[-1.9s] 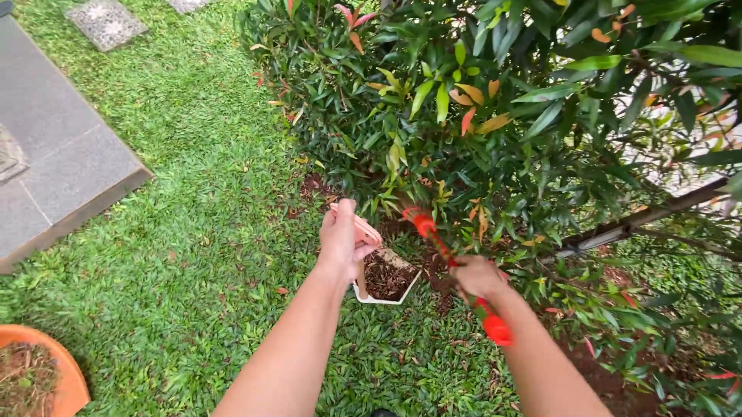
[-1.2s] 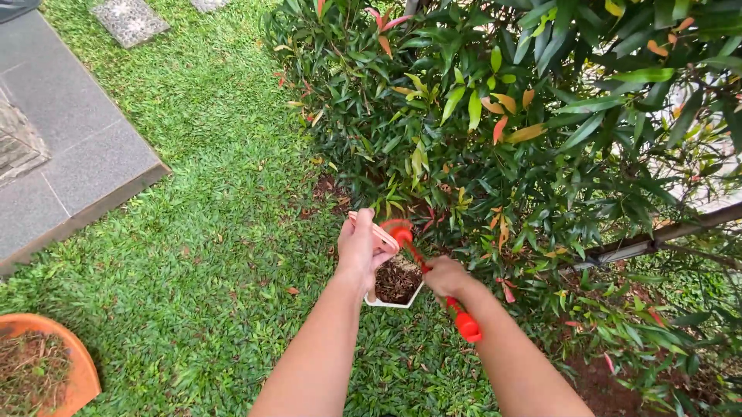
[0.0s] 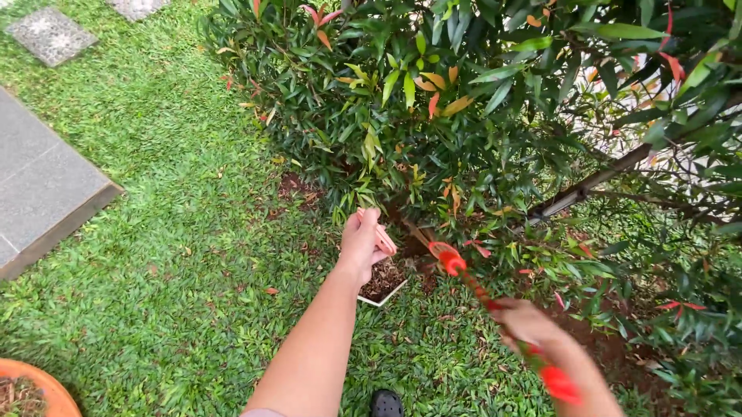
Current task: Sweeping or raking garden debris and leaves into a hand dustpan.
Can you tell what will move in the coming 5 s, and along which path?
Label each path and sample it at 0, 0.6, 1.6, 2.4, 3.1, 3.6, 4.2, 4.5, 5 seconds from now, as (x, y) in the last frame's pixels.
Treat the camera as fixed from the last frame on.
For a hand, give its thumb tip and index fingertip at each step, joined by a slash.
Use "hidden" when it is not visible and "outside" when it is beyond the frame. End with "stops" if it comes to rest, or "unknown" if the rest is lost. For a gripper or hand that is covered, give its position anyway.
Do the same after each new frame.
white dustpan with long pink handle: (381, 277) (376, 284) (323, 302) outside outside outside outside outside (29, 299)
red and green stick broom: (478, 291) (440, 321) (407, 282) outside outside outside outside outside (209, 356)
left hand: (373, 209)/(375, 213) (368, 216)/(371, 221) (242, 258)/(256, 275) outside outside outside outside outside (4, 354)/(15, 357)
right hand: (493, 313)/(490, 307) (455, 343)/(452, 338) (451, 296)/(445, 284) outside outside outside outside outside (230, 407)/(242, 383)

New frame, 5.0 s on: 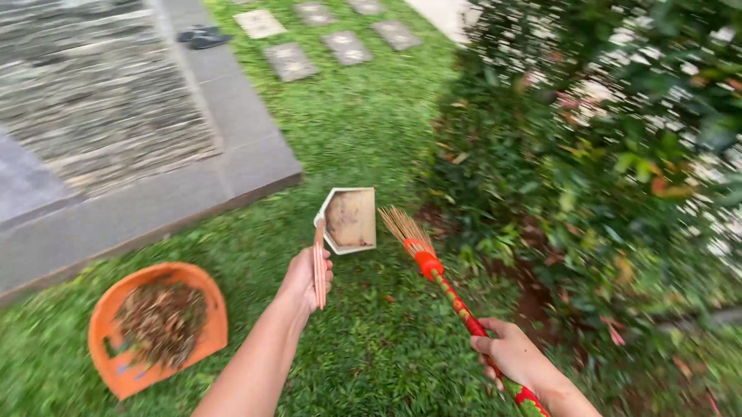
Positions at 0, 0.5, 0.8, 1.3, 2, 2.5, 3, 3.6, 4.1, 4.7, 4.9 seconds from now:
white dustpan with long pink handle: (345, 222) (512, 265) (559, 266) (554, 253) (549, 256) (539, 270) (537, 273) (530, 275) (509, 251) (504, 250) (499, 250)
red and green stick broom: (456, 301) (585, 341) (602, 307) (611, 312) (594, 303) (590, 311) (603, 335) (583, 345) (597, 298) (568, 284) (553, 299)
left hand: (321, 251)/(325, 255) (487, 268)/(485, 272) (538, 262)/(539, 267) (544, 244)/(554, 247) (551, 237)/(550, 230) (531, 244)/(534, 243) (535, 247)/(539, 242) (531, 252)/(533, 249) (499, 229)/(508, 226) (495, 225)/(502, 223) (494, 227)/(500, 224)
right hand: (473, 340)/(470, 331) (585, 372)/(581, 367) (597, 322)/(594, 322) (597, 301)/(598, 312) (597, 321)/(596, 326) (595, 328)/(588, 325) (606, 354)/(602, 354) (584, 371)/(578, 370) (598, 315)/(595, 313) (574, 305)/(571, 301) (569, 328)/(565, 314)

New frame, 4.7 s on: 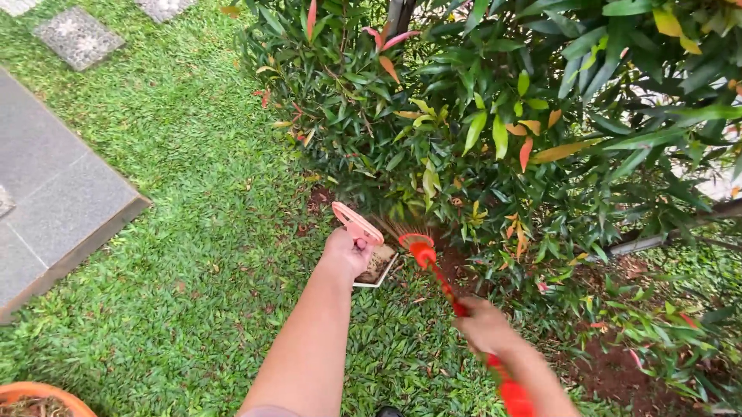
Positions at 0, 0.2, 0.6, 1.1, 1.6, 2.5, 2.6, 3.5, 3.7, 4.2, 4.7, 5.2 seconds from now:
white dustpan with long pink handle: (371, 258) (364, 262) (375, 291) (374, 301) (347, 281) (306, 217) (302, 216) (275, 222) (273, 222) (279, 223) (276, 221) (268, 219)
red and green stick broom: (448, 290) (433, 315) (458, 342) (448, 360) (426, 315) (397, 238) (394, 223) (318, 248) (327, 232) (333, 221) (336, 218) (355, 242)
left hand: (354, 228)/(360, 224) (351, 233)/(357, 228) (357, 253)/(372, 253) (367, 264)/(378, 260) (316, 250)/(326, 244) (284, 183)/(289, 177) (276, 181)/(280, 171) (259, 176)/(260, 170) (254, 182)/(255, 175) (264, 188)/(269, 179) (270, 191)/(277, 186) (267, 202)/(279, 199)
right hand: (455, 321)/(456, 307) (453, 355)/(450, 330) (463, 377)/(465, 365) (455, 408)/(456, 376) (433, 356)/(436, 335) (427, 268)/(425, 255) (414, 252)/(414, 239) (329, 272)/(335, 268) (350, 256)/(351, 253) (340, 235)/(340, 236) (341, 228)/(340, 229) (366, 258)/(366, 263)

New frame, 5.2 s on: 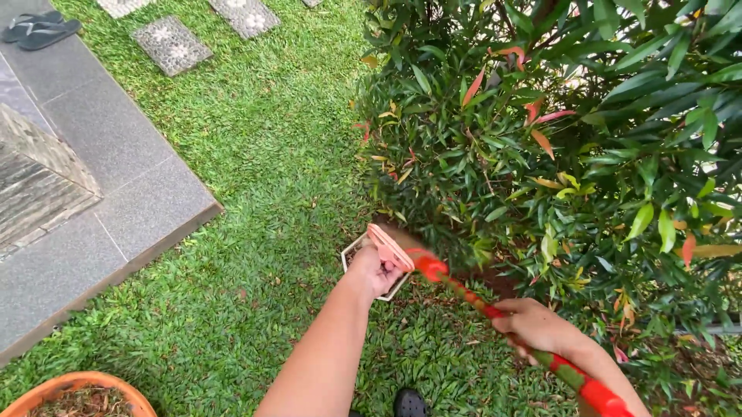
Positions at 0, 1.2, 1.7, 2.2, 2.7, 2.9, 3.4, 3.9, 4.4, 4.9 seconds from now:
white dustpan with long pink handle: (380, 262) (400, 270) (408, 274) (441, 244) (435, 217) (435, 214) (419, 216) (397, 220) (397, 253) (381, 271)
red and green stick broom: (479, 303) (502, 320) (512, 342) (526, 280) (529, 270) (510, 242) (513, 259) (502, 241) (502, 283) (465, 316)
left hand: (380, 245)/(395, 244) (402, 257)/(418, 259) (403, 260)/(408, 258) (425, 229)/(431, 228) (426, 204)/(431, 200) (429, 200)/(434, 197) (415, 206)/(418, 202) (390, 212)/(397, 208) (384, 232)/(393, 224) (369, 240)/(374, 233)
right hand: (494, 324)/(487, 326) (517, 346)/(512, 339) (528, 370)/(520, 364) (520, 283)/(516, 287) (527, 280)/(535, 271) (505, 245)/(504, 256) (515, 270)/(517, 265) (505, 253)/(502, 249) (516, 300)/(508, 291) (490, 350)/(486, 327)

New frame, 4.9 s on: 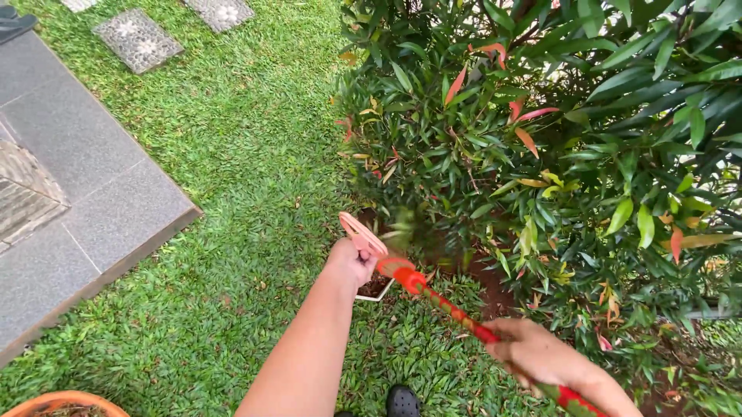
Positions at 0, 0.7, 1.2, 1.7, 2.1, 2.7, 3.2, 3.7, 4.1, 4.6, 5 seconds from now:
white dustpan with long pink handle: (371, 271) (340, 262) (321, 237) (312, 217) (284, 142) (217, 57) (260, 63) (265, 58) (267, 58) (267, 27) (270, 16)
red and green stick broom: (458, 315) (424, 268) (406, 274) (387, 244) (344, 158) (289, 112) (297, 105) (286, 87) (298, 79) (297, 57) (311, 4)
left hand: (357, 240)/(362, 233) (316, 235)/(320, 226) (306, 213)/(310, 212) (293, 184)/(294, 179) (261, 136)/(264, 133) (226, 61)/(229, 58) (260, 50)/(263, 44) (269, 37)/(275, 31) (277, 35)/(279, 27) (274, 16)/(275, 9) (269, 11)/(269, 4)
right hand: (484, 349)/(480, 324) (430, 284)/(430, 289) (430, 300)/(422, 293) (417, 265)/(412, 261) (360, 177)/(359, 178) (288, 120)/(292, 120) (292, 116)/(298, 118) (282, 97)/(288, 101) (291, 86)/(292, 90) (291, 63)/(289, 67) (307, 10)/(306, 12)

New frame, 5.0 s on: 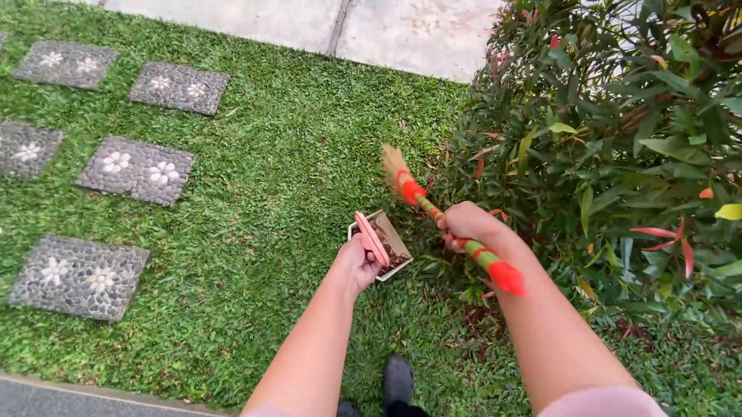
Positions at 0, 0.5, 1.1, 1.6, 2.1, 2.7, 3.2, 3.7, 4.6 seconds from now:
white dustpan with long pink handle: (381, 246) (383, 181) (386, 108) (357, 61) (387, 50) (399, 40) (413, 23) (415, 54) (415, 55)
red and green stick broom: (438, 215) (457, 202) (434, 132) (402, 112) (391, 92) (390, 47) (383, 34) (385, 75) (383, 107)
left hand: (369, 237)/(375, 234) (367, 180)/(371, 183) (373, 105)/(380, 102) (350, 58)/(353, 56) (384, 44)/(389, 39) (421, 28)/(426, 23) (433, 22)/(433, 20) (433, 50)/(436, 47) (431, 47)/(434, 43)
right hand: (439, 226)/(439, 228) (459, 214)/(454, 213) (430, 142)/(430, 143) (395, 122)/(394, 124) (380, 95)/(383, 100) (375, 45)/(386, 57) (369, 27)/(383, 45) (364, 68)/(381, 84) (367, 105)/(382, 108)

